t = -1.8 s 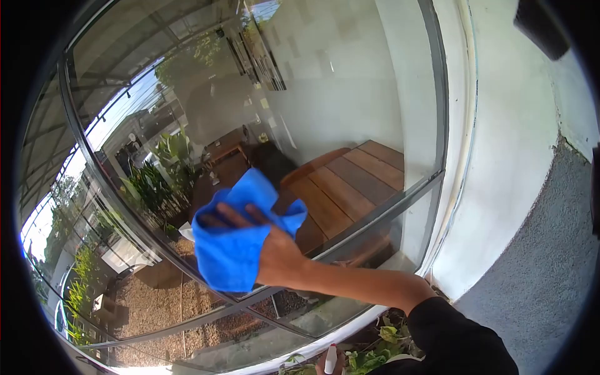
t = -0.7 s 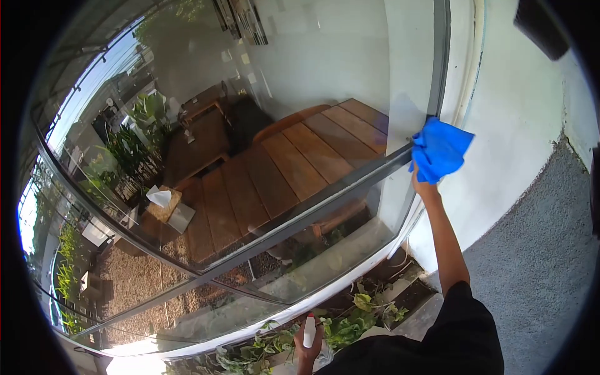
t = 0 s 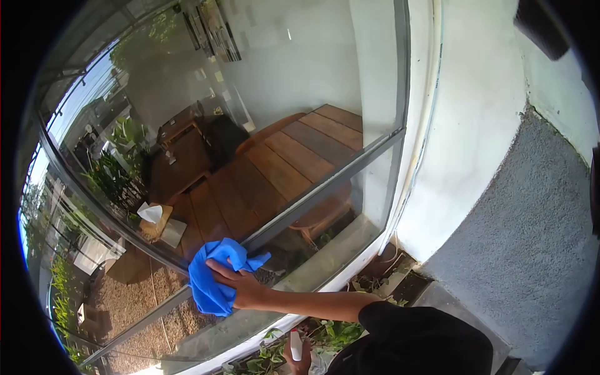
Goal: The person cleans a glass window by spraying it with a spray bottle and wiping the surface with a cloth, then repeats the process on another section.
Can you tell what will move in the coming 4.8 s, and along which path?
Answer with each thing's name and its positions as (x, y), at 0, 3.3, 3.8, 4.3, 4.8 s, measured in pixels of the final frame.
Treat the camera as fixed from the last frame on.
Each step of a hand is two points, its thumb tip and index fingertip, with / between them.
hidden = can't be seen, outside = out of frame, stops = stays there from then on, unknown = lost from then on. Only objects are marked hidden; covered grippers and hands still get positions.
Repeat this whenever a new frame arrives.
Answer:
blue cleaning cloth: (219, 274) hidden hidden hidden (194, 256)

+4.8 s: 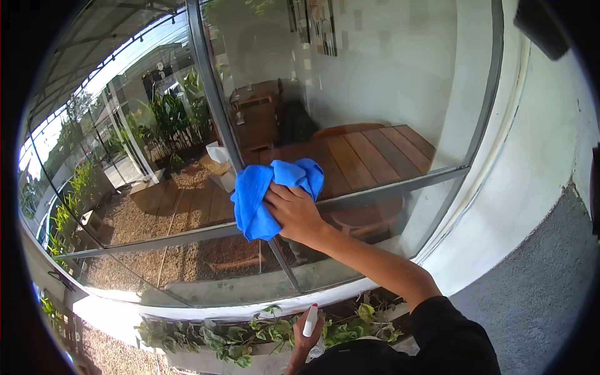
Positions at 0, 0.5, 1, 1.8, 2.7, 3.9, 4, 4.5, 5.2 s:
blue cleaning cloth: (272, 195) (307, 251) (395, 274) (383, 291) (342, 349) (372, 367) (378, 363) (410, 321) (401, 315)
white spray bottle with red nozzle: (311, 324) (300, 331) (316, 324) (371, 309) (308, 349) (341, 355) (349, 347) (378, 309) (391, 305)
left hand: (321, 319)/(317, 309) (310, 324)/(305, 315) (325, 314)/(318, 304) (374, 289)/(370, 277) (323, 349)/(315, 337) (353, 355)/(354, 345) (359, 346)/(361, 337) (386, 303)/(380, 295) (394, 296)/(393, 292)
right hand: (265, 217)/(257, 197) (305, 259)/(301, 245) (419, 262)/(405, 255) (396, 316)/(388, 309) (343, 361)/(336, 354) (365, 363)/(364, 352) (369, 362)/(372, 352) (410, 317)/(401, 309) (387, 308)/(395, 305)

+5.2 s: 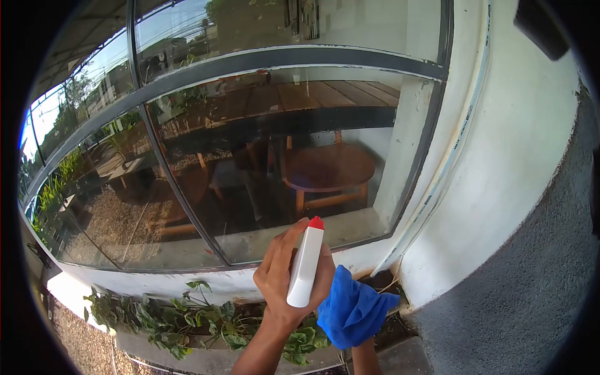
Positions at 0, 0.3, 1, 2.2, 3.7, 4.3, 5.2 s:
blue cleaning cloth: (354, 307) (366, 289) (362, 283) (438, 146) (317, 103) (438, 111) (165, 159)
white spray bottle with red nozzle: (306, 265) (265, 263) (225, 260) (275, 320) (237, 341) (276, 355) (220, 359)
left hand: (318, 246)/(308, 230) (279, 247)/(267, 236) (231, 242)/(214, 229) (284, 308)/(283, 295) (243, 348)/(239, 340) (284, 359)/(280, 351) (227, 365)/(221, 358)
right hand: (329, 293)/(344, 290) (348, 271)/(356, 269) (346, 263)/(355, 261) (418, 148)/(419, 136) (316, 108)/(299, 73) (432, 103)/(443, 83) (158, 172)/(138, 141)

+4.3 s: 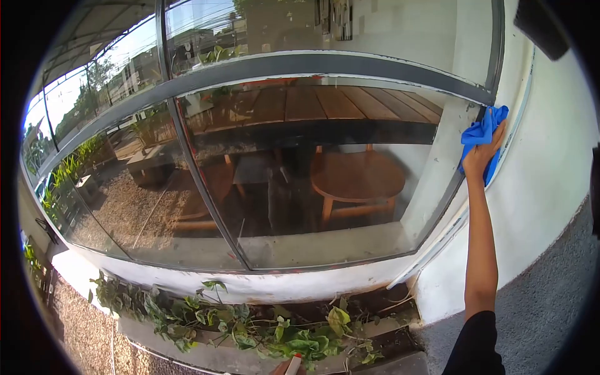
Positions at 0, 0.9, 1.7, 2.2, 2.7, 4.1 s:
blue cleaning cloth: (484, 139) (196, 162) (470, 178) (410, 185) (224, 191) (363, 218)
white spray bottle with red nozzle: (293, 366) (232, 364) (282, 368) (270, 373) (228, 369) (253, 372)
left hand: (301, 370)/(297, 363) (239, 371)/(233, 363) (291, 370)/(288, 364) outside/(274, 371) outside/(231, 371) outside/(258, 370)
right hand: (479, 129)/(492, 111) (186, 174)/(165, 139) (462, 170)/(478, 155) (397, 174)/(422, 158) (209, 189)/(209, 160) (354, 212)/(357, 197)

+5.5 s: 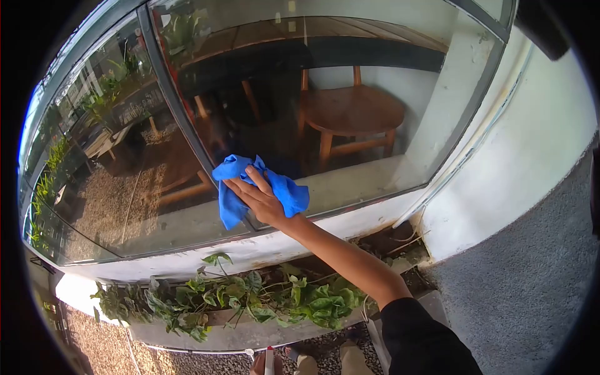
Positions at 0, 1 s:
blue cleaning cloth: (258, 189) (405, 184)
white spray bottle with red nozzle: (269, 362) (314, 354)
left hand: (277, 358)/(272, 352) (321, 350)/(320, 343)
right hand: (252, 194)/(227, 183) (391, 183)/(405, 167)

